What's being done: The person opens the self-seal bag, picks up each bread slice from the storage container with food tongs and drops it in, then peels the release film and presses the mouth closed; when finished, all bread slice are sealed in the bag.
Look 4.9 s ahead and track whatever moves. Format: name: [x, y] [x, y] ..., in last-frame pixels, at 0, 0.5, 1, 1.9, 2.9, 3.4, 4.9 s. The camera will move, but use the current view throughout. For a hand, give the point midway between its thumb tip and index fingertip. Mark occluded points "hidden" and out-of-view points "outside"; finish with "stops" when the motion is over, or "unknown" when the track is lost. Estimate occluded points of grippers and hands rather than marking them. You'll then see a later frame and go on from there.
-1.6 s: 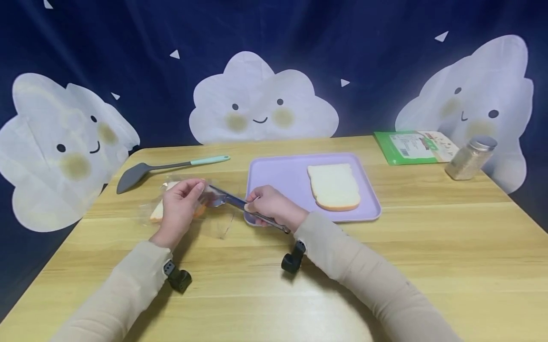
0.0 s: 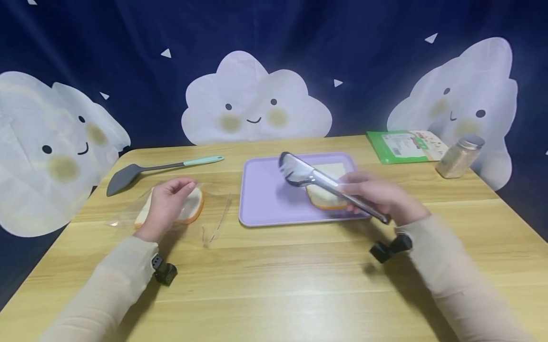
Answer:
metal food tongs: [331, 187] [394, 186] [394, 189] [388, 194] [373, 164] [347, 166] [350, 161]
white bread slice: [328, 186] [328, 186] [328, 186] [327, 185] [318, 173] [303, 177] [296, 176]
right hand: [337, 191] [396, 189] [397, 191] [389, 195] [380, 169] [357, 172] [355, 161]

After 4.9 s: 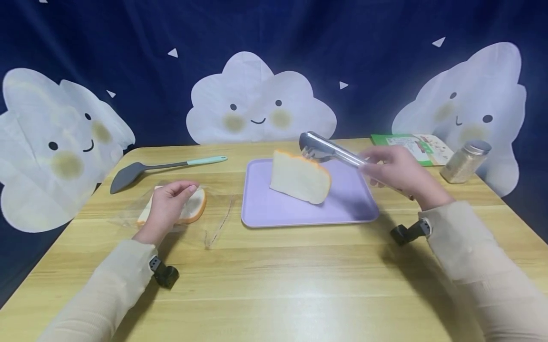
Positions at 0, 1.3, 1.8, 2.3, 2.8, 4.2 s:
metal food tongs: [355, 163] [345, 176] [341, 187] [338, 191] [332, 192] [268, 243]
white bread slice: [301, 178] [302, 179] [300, 179] [300, 179] [291, 177] [226, 224]
right hand: [359, 164] [353, 181] [344, 191] [343, 195] [336, 196] [269, 248]

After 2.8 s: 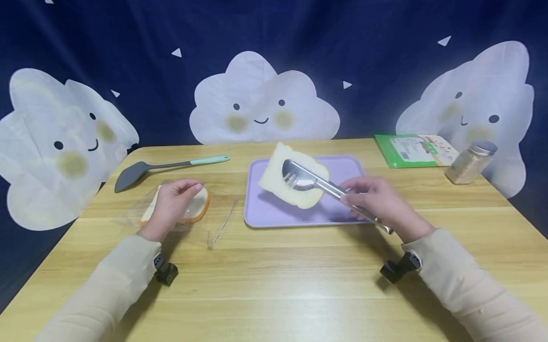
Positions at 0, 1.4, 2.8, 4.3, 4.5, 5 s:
metal food tongs: [335, 193] [271, 243] [259, 233] [248, 226] [251, 227] [264, 228]
white bread slice: [294, 177] [228, 224] [215, 223] [208, 217] [209, 217] [214, 217]
right hand: [339, 196] [272, 248] [262, 236] [250, 231] [252, 232] [264, 233]

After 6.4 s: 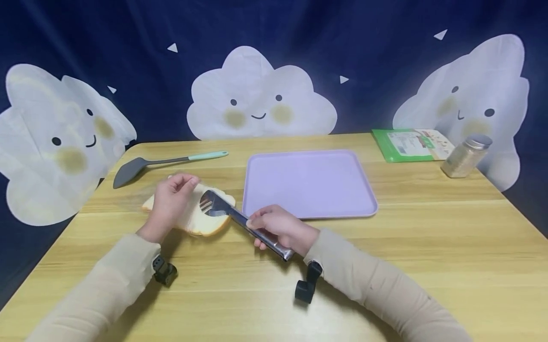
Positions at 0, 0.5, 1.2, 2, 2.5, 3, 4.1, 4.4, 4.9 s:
metal food tongs: [244, 222] [243, 220] [243, 213] [245, 219] [245, 221] [243, 226] [251, 227] [249, 232] [247, 229]
left hand: [195, 181] [196, 180] [195, 187] [201, 189] [211, 196] [204, 189] [197, 180] stops

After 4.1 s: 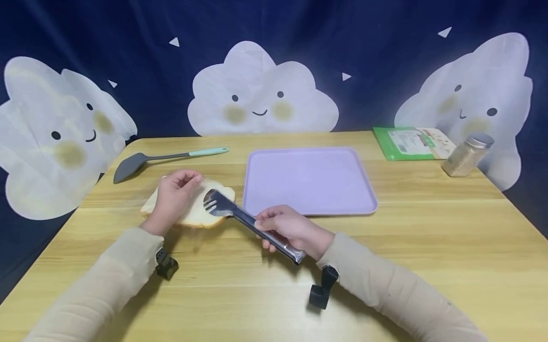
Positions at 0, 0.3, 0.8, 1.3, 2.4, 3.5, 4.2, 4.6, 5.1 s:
metal food tongs: [252, 223] [249, 229] [248, 226] [252, 224] [246, 219] [240, 216] [242, 216] [243, 214] [237, 215]
left hand: [198, 176] [200, 176] [196, 174] [194, 172] [204, 176] [205, 177] [203, 183] [199, 194] [191, 185]
right hand: [252, 227] [250, 232] [247, 230] [251, 229] [246, 222] [238, 218] [241, 218] [244, 217] [239, 219]

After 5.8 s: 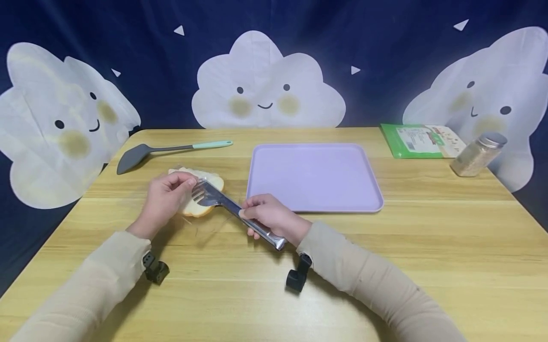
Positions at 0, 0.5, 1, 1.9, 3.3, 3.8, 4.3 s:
metal food tongs: [237, 211] [234, 212] [230, 212] [225, 213] [248, 209] [277, 206] [295, 202]
white bread slice: [178, 197] [178, 197] [178, 197] [178, 197] [195, 207] [191, 204] [191, 204]
clear self-seal plastic bag: [178, 202] [178, 204] [179, 204] [181, 203] [192, 197] stops
left hand: [193, 180] [194, 184] [197, 182] [196, 181] [191, 168] [192, 168] [205, 175]
right hand: [237, 216] [232, 216] [228, 216] [221, 217] [249, 214] [277, 210] [298, 204]

